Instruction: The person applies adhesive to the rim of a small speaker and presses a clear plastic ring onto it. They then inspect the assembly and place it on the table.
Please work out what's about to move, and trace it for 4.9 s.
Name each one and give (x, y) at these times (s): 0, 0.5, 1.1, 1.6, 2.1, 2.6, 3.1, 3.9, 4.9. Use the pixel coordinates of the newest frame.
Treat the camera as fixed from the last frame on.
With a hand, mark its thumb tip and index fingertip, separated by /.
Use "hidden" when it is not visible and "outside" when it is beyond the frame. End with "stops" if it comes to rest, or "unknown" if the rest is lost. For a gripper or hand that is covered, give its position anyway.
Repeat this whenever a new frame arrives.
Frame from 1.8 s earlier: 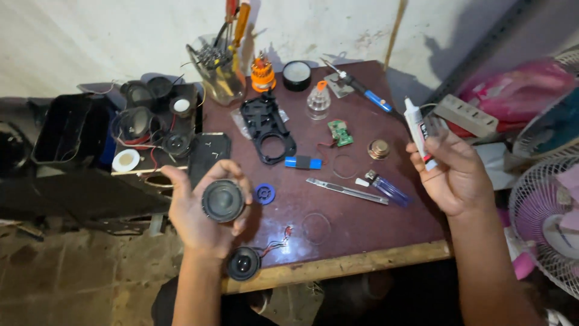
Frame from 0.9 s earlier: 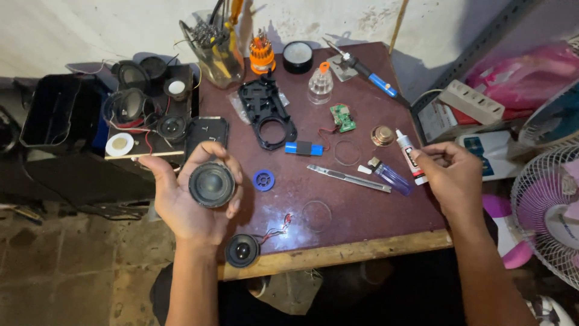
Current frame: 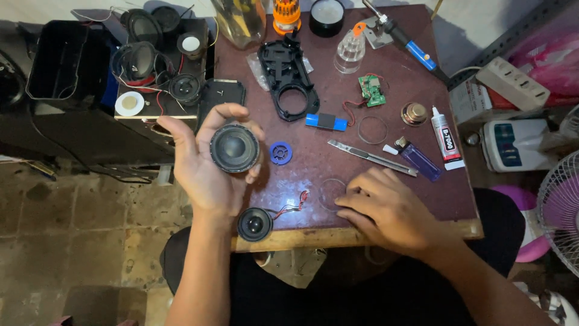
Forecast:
small round black speaker: (234, 148) (293, 156) (329, 173) (316, 164) (279, 140) (296, 143) (307, 159) (302, 164) (303, 164)
thin clear plastic ring: (334, 194) (355, 184) (354, 182) (354, 180) (354, 182) (364, 181) (343, 171) (303, 163) (303, 161)
left hand: (163, 119)/(244, 118) (289, 174)/(307, 119) (330, 197)/(341, 117) (334, 191)/(325, 107) (308, 156)/(291, 95) (316, 185)/(296, 94) (265, 125)/(328, 139) (249, 131)/(325, 134) (298, 166)/(323, 132)
right hand: (338, 212)/(337, 204) (358, 202)/(359, 201) (332, 206)/(341, 135) (330, 204)/(360, 128) (364, 182)/(374, 174) (378, 168)/(381, 169) (366, 147)/(369, 159) (329, 145)/(330, 152) (326, 144)/(327, 150)

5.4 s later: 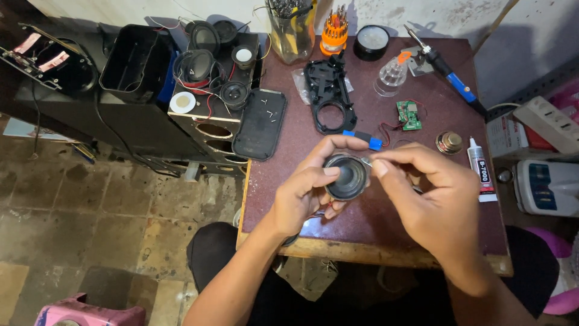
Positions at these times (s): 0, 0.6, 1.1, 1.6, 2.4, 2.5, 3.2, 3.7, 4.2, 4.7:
small round black speaker: (346, 177) (346, 176) (349, 175) (350, 175) (352, 180) (353, 181) (352, 180) (348, 179) (340, 186) (336, 187)
thin clear plastic ring: (348, 175) (347, 175) (349, 177) (350, 177) (353, 183) (354, 184) (353, 182) (349, 179) (341, 187) (336, 187)
left hand: (336, 176)/(363, 149) (336, 179)/(363, 146) (345, 182)/(368, 148) (345, 181)/(368, 146) (342, 186)/(371, 147) (342, 185)/(372, 148) (344, 184)/(372, 146) (335, 174)/(368, 145) (321, 175)/(369, 151) (319, 171)/(368, 152)
right hand: (380, 162)/(373, 162) (374, 180)/(378, 181) (373, 175)/(376, 181) (377, 174)/(379, 180) (381, 181)/(383, 187) (382, 182)/(384, 188) (383, 178)/(383, 182) (364, 211)/(383, 158) (325, 223)/(358, 151) (318, 221)/(355, 154)

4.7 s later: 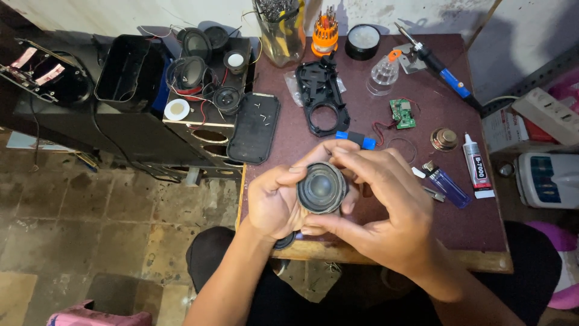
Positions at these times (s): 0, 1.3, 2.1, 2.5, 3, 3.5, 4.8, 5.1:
small round black speaker: (322, 187) (329, 178) (331, 179) (333, 182) (335, 184) (336, 184) (335, 174) (338, 164)
thin clear plastic ring: (322, 187) (330, 178) (331, 179) (333, 182) (335, 184) (337, 184) (337, 174) (337, 164)
left hand: (304, 172)/(355, 151) (315, 172)/(343, 138) (315, 169)/(345, 141) (318, 172)/(346, 141) (321, 174)/(348, 145) (323, 170)/(353, 142) (296, 154)/(348, 139) (316, 155)/(344, 129)
right hand: (305, 223)/(338, 154) (350, 191)/(341, 157) (350, 191)/(343, 158) (344, 204)/(342, 158) (356, 164)/(352, 152) (413, 120)/(406, 129) (339, 191)/(334, 153) (357, 172)/(351, 165)

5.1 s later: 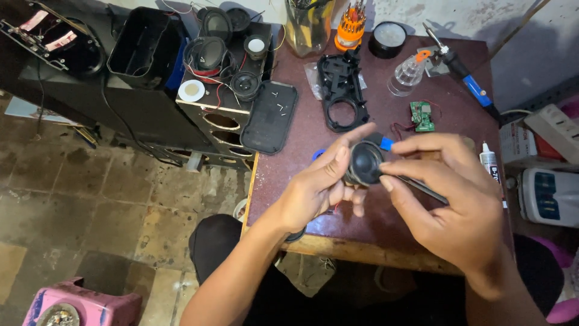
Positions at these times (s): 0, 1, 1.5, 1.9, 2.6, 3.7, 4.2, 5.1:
small round black speaker: (365, 163) (365, 159) (366, 159) (363, 156) (363, 152) (403, 175) (391, 175) (403, 189)
thin clear plastic ring: (366, 162) (367, 159) (367, 159) (365, 156) (365, 152) (403, 175) (390, 176) (398, 190)
left hand: (346, 151)/(372, 128) (359, 162)/(375, 131) (356, 159)/(373, 131) (356, 157)/(369, 129) (357, 155)/(367, 127) (401, 199)/(387, 130) (403, 195)/(396, 149) (347, 148)/(359, 131)
right hand: (389, 173)/(385, 165) (380, 178)/(381, 175) (381, 179)/(380, 175) (375, 178)/(375, 174) (373, 172)/(372, 169) (380, 194)/(422, 170) (386, 183)/(411, 172) (412, 209)/(405, 164)

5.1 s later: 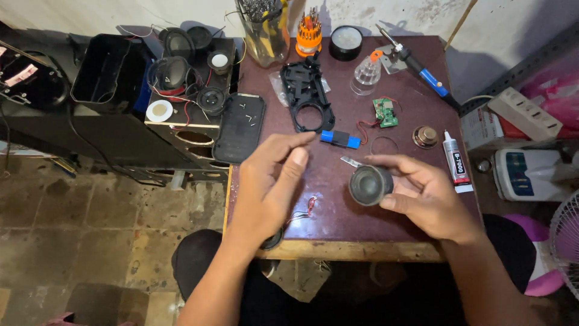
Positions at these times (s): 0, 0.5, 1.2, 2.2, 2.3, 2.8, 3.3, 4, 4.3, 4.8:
small round black speaker: (370, 185) (357, 204) (353, 204) (355, 203) (355, 203) (355, 203) (353, 203) (376, 182) (374, 187) (374, 191)
left hand: (301, 152)/(315, 134) (281, 140)/(297, 126) (351, 215)/(353, 187) (348, 211)/(345, 195) (350, 210)/(344, 195) (348, 211)/(346, 193) (321, 183)/(333, 181) (367, 208)/(352, 159) (368, 211)/(358, 166) (376, 213)/(362, 167)
right hand: (380, 203)/(370, 160) (354, 218)/(341, 191) (359, 214)/(351, 186) (358, 217)/(352, 189) (357, 218)/(351, 188) (357, 219)/(350, 188) (349, 220)/(344, 186) (395, 193)/(376, 157) (394, 201)/(375, 161) (398, 199)/(372, 164)

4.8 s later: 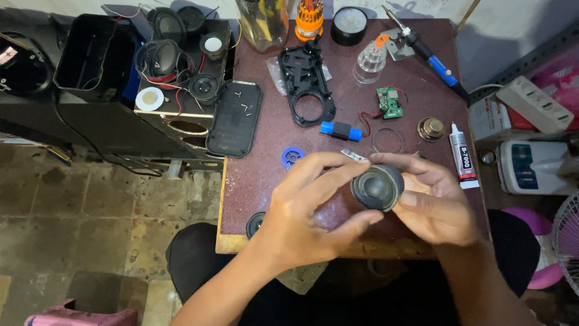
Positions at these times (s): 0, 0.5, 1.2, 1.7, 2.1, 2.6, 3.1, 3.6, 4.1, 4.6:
small round black speaker: (377, 188) (377, 188) (400, 191) (391, 198) (388, 200) (385, 205) (358, 188) stops
thin clear plastic ring: (375, 189) (377, 188) (400, 192) (391, 200) (388, 202) (385, 207) hidden hidden hidden hidden
left hand: (379, 214)/(365, 164) (388, 219)/(364, 163) (388, 224)/(375, 167) (365, 195)/(367, 168) (364, 196)/(368, 174) (365, 196)/(367, 191) (306, 151)/(319, 139) (322, 160)/(327, 144) (341, 196)/(352, 196) (337, 194)/(351, 194)
right hand: (402, 197)/(376, 158) (404, 193)/(372, 158) (422, 183)/(374, 160) (415, 190)/(371, 167) (411, 189)/(370, 171) (405, 191)/(364, 175) (356, 199)/(351, 167) (355, 205)/(346, 167) (362, 195)/(372, 190) (363, 194)/(375, 192)

